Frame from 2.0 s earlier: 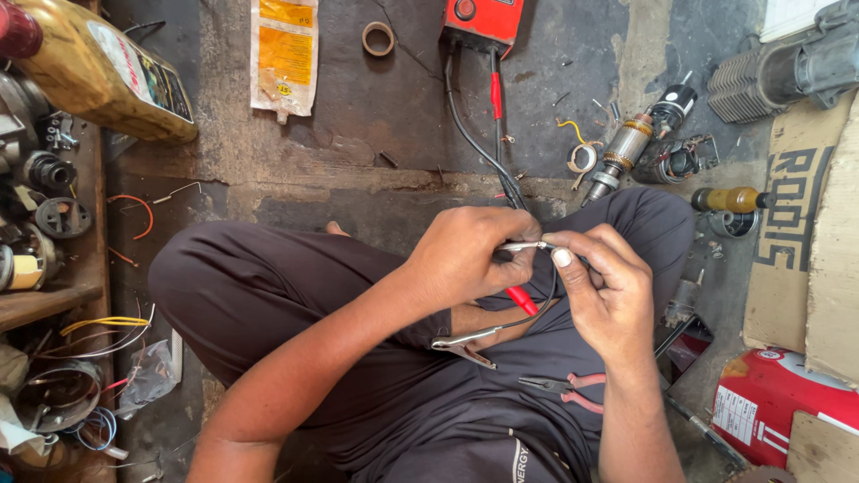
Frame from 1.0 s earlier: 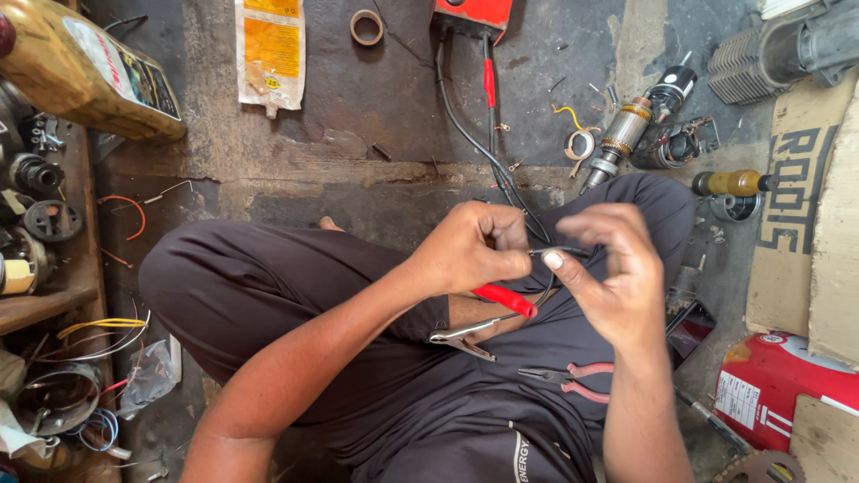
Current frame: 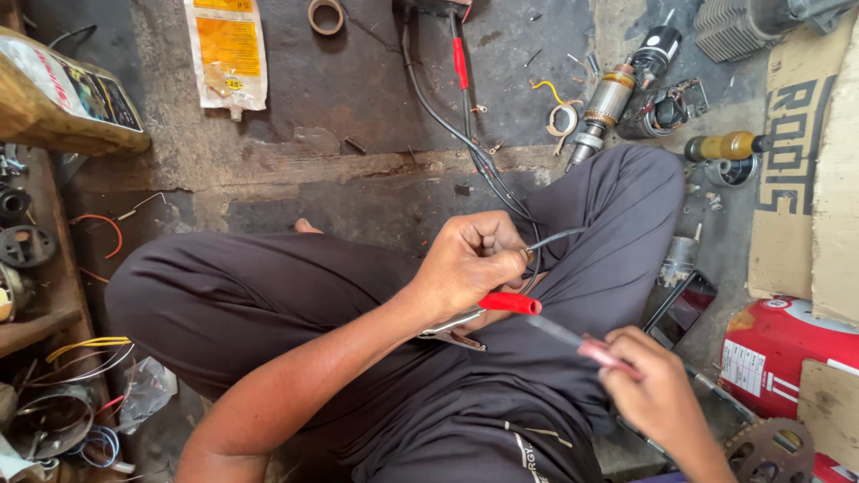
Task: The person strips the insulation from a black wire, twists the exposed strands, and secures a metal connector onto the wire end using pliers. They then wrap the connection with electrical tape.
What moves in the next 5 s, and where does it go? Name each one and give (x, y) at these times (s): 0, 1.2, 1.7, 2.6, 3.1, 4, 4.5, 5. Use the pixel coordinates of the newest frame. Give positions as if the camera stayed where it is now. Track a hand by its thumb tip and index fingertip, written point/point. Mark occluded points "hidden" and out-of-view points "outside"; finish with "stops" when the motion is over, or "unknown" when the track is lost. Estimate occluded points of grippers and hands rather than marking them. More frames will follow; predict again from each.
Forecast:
red-handled battery clamp on black lead: (494, 299) (501, 314) (504, 318) (517, 309) (521, 281) (521, 281) (518, 291) (521, 294)
pink-handled long-nose pliers: (585, 347) (574, 306) (567, 308) (567, 297) (559, 274) (563, 276) (555, 261) (551, 264)
left hand: (520, 260)/(511, 265) (528, 280)/(517, 280) (529, 284)/(517, 281) (531, 265)/(525, 263) (526, 250)/(527, 233) (525, 246)/(529, 227) (525, 253)/(521, 256) (525, 260)/(526, 258)
right hand: (608, 371)/(610, 364) (587, 333)/(571, 310) (534, 309)/(565, 309) (540, 302)/(561, 293) (540, 291)/(557, 276) (564, 308)/(563, 311) (546, 287)/(532, 271) (533, 287)/(542, 271)

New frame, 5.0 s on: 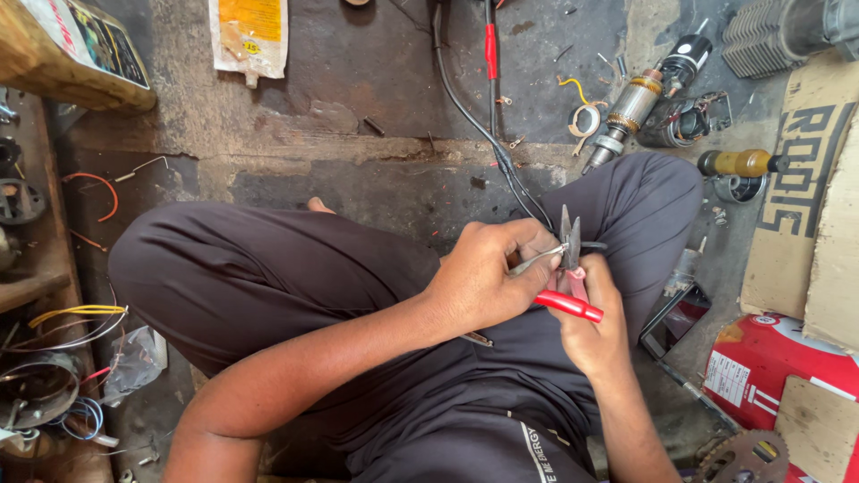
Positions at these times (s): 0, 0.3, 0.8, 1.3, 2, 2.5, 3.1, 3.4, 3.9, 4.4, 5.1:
red-handled battery clamp on black lead: (546, 297) (544, 302) (535, 308) (535, 360) (504, 343) (534, 282) (540, 298) (540, 298) (541, 298) (534, 282) (499, 232)
pink-handled long-nose pliers: (573, 267) (568, 271) (568, 271) (525, 307) (519, 304) (563, 256) (563, 264) (563, 267) (557, 267) (539, 250) (552, 364)
left hand: (553, 263)/(554, 260) (546, 268)/(547, 264) (535, 235)/(566, 239) (554, 358)/(553, 345) (564, 362)/(536, 338) (549, 253)/(549, 250) (545, 262)/(550, 262) (544, 263)/(547, 263) (542, 262)/(545, 256) (534, 247)/(527, 248) (520, 203)/(535, 205)
right hand: (549, 288)/(560, 273) (527, 293)/(530, 270) (535, 317)/(534, 287) (542, 388)/(497, 344) (490, 359)/(496, 360) (569, 305)/(559, 279) (559, 275)/(545, 291) (560, 285)/(543, 281) (527, 287)/(547, 257) (522, 269)/(514, 253) (602, 344)/(605, 319)

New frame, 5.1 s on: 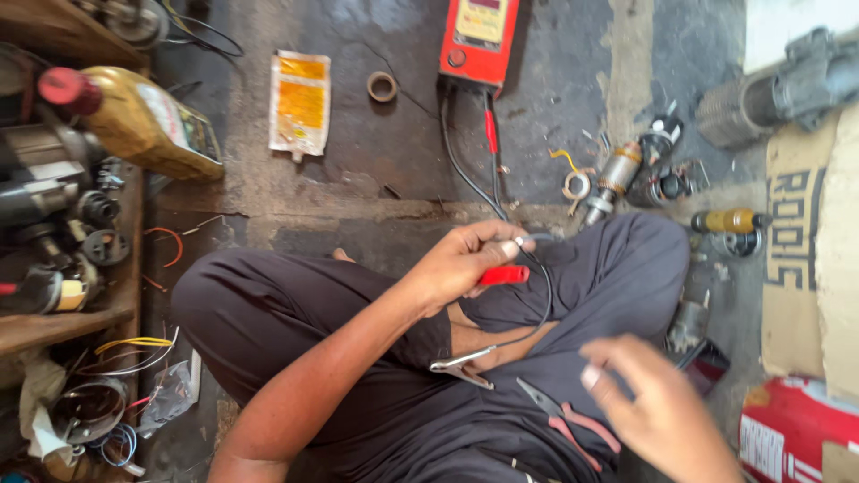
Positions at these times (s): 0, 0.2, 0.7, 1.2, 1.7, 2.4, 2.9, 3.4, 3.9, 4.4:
red-handled battery clamp on black lead: (494, 274) (503, 303) (490, 281) (461, 249) (495, 295) (495, 279) (493, 260) (481, 252) (495, 261) (499, 259)
roll of black electrical tape: (383, 87) (383, 87) (380, 77) (551, 247) (557, 300) (528, 310) (531, 305) (527, 268) (519, 257) (530, 276)
left hand: (511, 248)/(525, 251) (521, 273)/(516, 265) (502, 264)/(503, 260) (467, 231)/(495, 229) (524, 313)/(536, 281) (516, 297)/(517, 298) (509, 284)/(506, 273) (494, 262)/(486, 244) (512, 265)/(506, 231) (511, 268)/(508, 250)
right hand: (592, 377)/(595, 354) (574, 221)/(571, 214) (400, 88)/(386, 78) (574, 276)/(566, 255) (531, 319)/(554, 290) (539, 316)/(532, 303) (555, 310)/(535, 306) (541, 267)/(526, 262) (526, 270)/(515, 262) (542, 283)/(526, 272)

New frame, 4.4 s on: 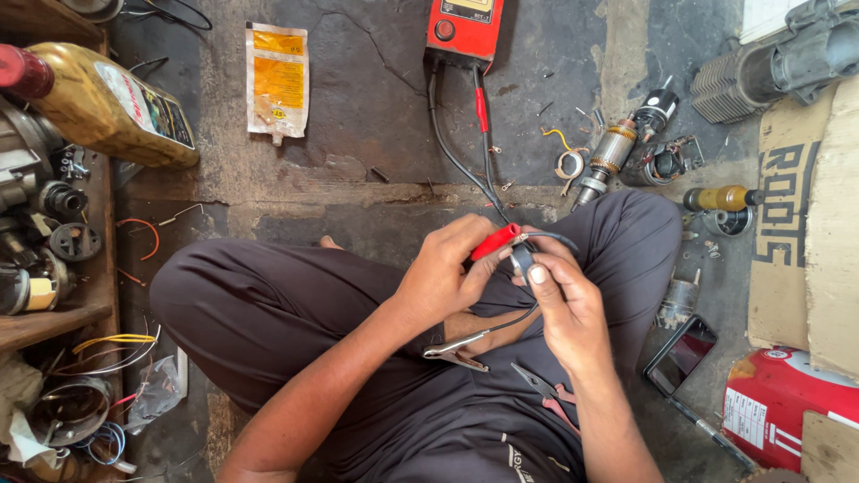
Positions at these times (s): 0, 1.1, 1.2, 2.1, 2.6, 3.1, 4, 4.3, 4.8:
red-handled battery clamp on black lead: (491, 246) (493, 253) (483, 252) (507, 268) (473, 238) (495, 258) (481, 242) (487, 246) (509, 281)
roll of black electrical tape: (523, 262) (517, 238) (480, 224) (521, 238) (520, 270) (549, 290) (530, 277) (534, 298) (531, 242)
left hand: (504, 255)/(500, 237) (510, 276)/(508, 236) (502, 274)/(504, 247) (515, 288)/(503, 252) (499, 271)/(500, 249) (507, 291)/(510, 267) (512, 270)/(506, 258) (512, 275)/(518, 262) (507, 293)/(530, 263)
right hand: (536, 269)/(519, 258) (563, 255)/(570, 214) (545, 266)/(574, 221) (572, 256)/(577, 201) (545, 269)/(551, 242) (549, 269)/(568, 257) (547, 283)/(539, 266) (545, 274)/(548, 272) (534, 245)/(545, 215)

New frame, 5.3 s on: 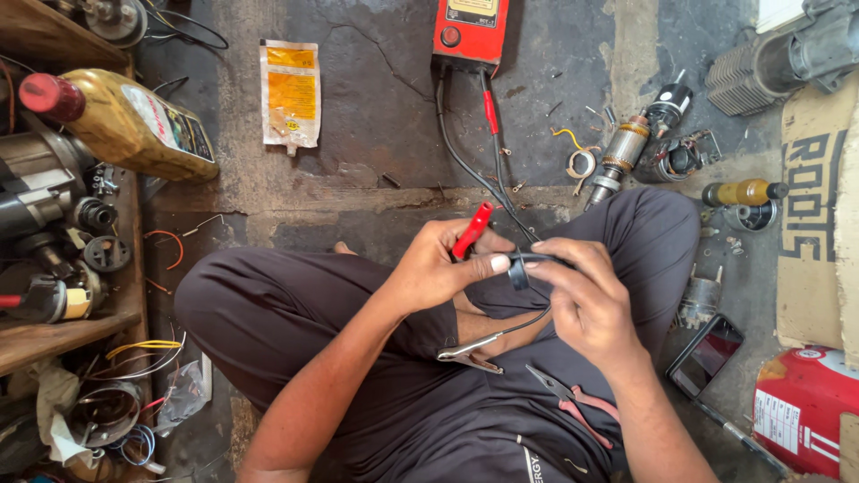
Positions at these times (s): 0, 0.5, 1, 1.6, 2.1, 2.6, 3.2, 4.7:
red-handled battery clamp on black lead: (470, 236) (484, 258) (502, 261) (480, 251) (500, 267) (485, 256) (497, 273) (487, 262)
roll of black electrical tape: (518, 270) (541, 288) (539, 239) (550, 285) (546, 245) (556, 302) (540, 254) (564, 294)
left hand: (504, 265)/(508, 249) (508, 282)/(514, 260) (510, 278)/(520, 241) (512, 282)/(522, 262) (520, 285)/(525, 249) (523, 286)/(527, 277) (517, 288)/(520, 260) (529, 286)/(535, 272)
right hand: (552, 286)/(530, 267) (542, 274)/(557, 260) (551, 243)/(552, 222) (553, 270)/(564, 257) (555, 244)/(556, 224) (556, 282)/(561, 268) (559, 252)/(561, 237) (566, 281)/(565, 263)

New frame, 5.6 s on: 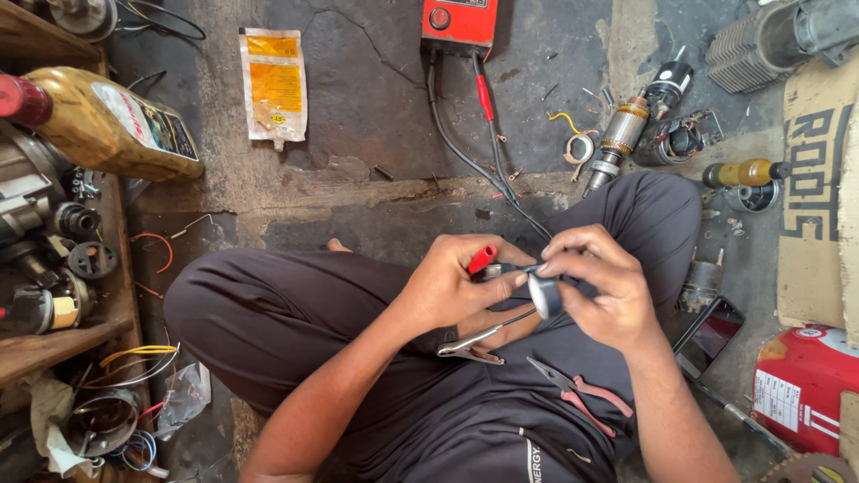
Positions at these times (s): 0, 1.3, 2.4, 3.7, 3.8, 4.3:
red-handled battery clamp on black lead: (482, 262) (489, 269) (492, 249) (386, 182) stops
bare metal battery clamp on black lead: (468, 349) (468, 349) (468, 349) (463, 282) (486, 291) (477, 245)
roll of black electrical tape: (545, 294) (567, 264) (540, 252) (558, 285) (563, 273) (519, 254)
left hand: (519, 285)/(527, 263) (528, 294)/(512, 272) (510, 247)/(519, 229) (476, 221)/(472, 197) (506, 266)/(504, 243) (489, 235)/(494, 223)
right hand: (556, 284)/(548, 267) (564, 253)/(563, 238) (529, 243)/(528, 239) (529, 290)/(539, 274) (531, 273)/(543, 257) (533, 265)/(536, 257)

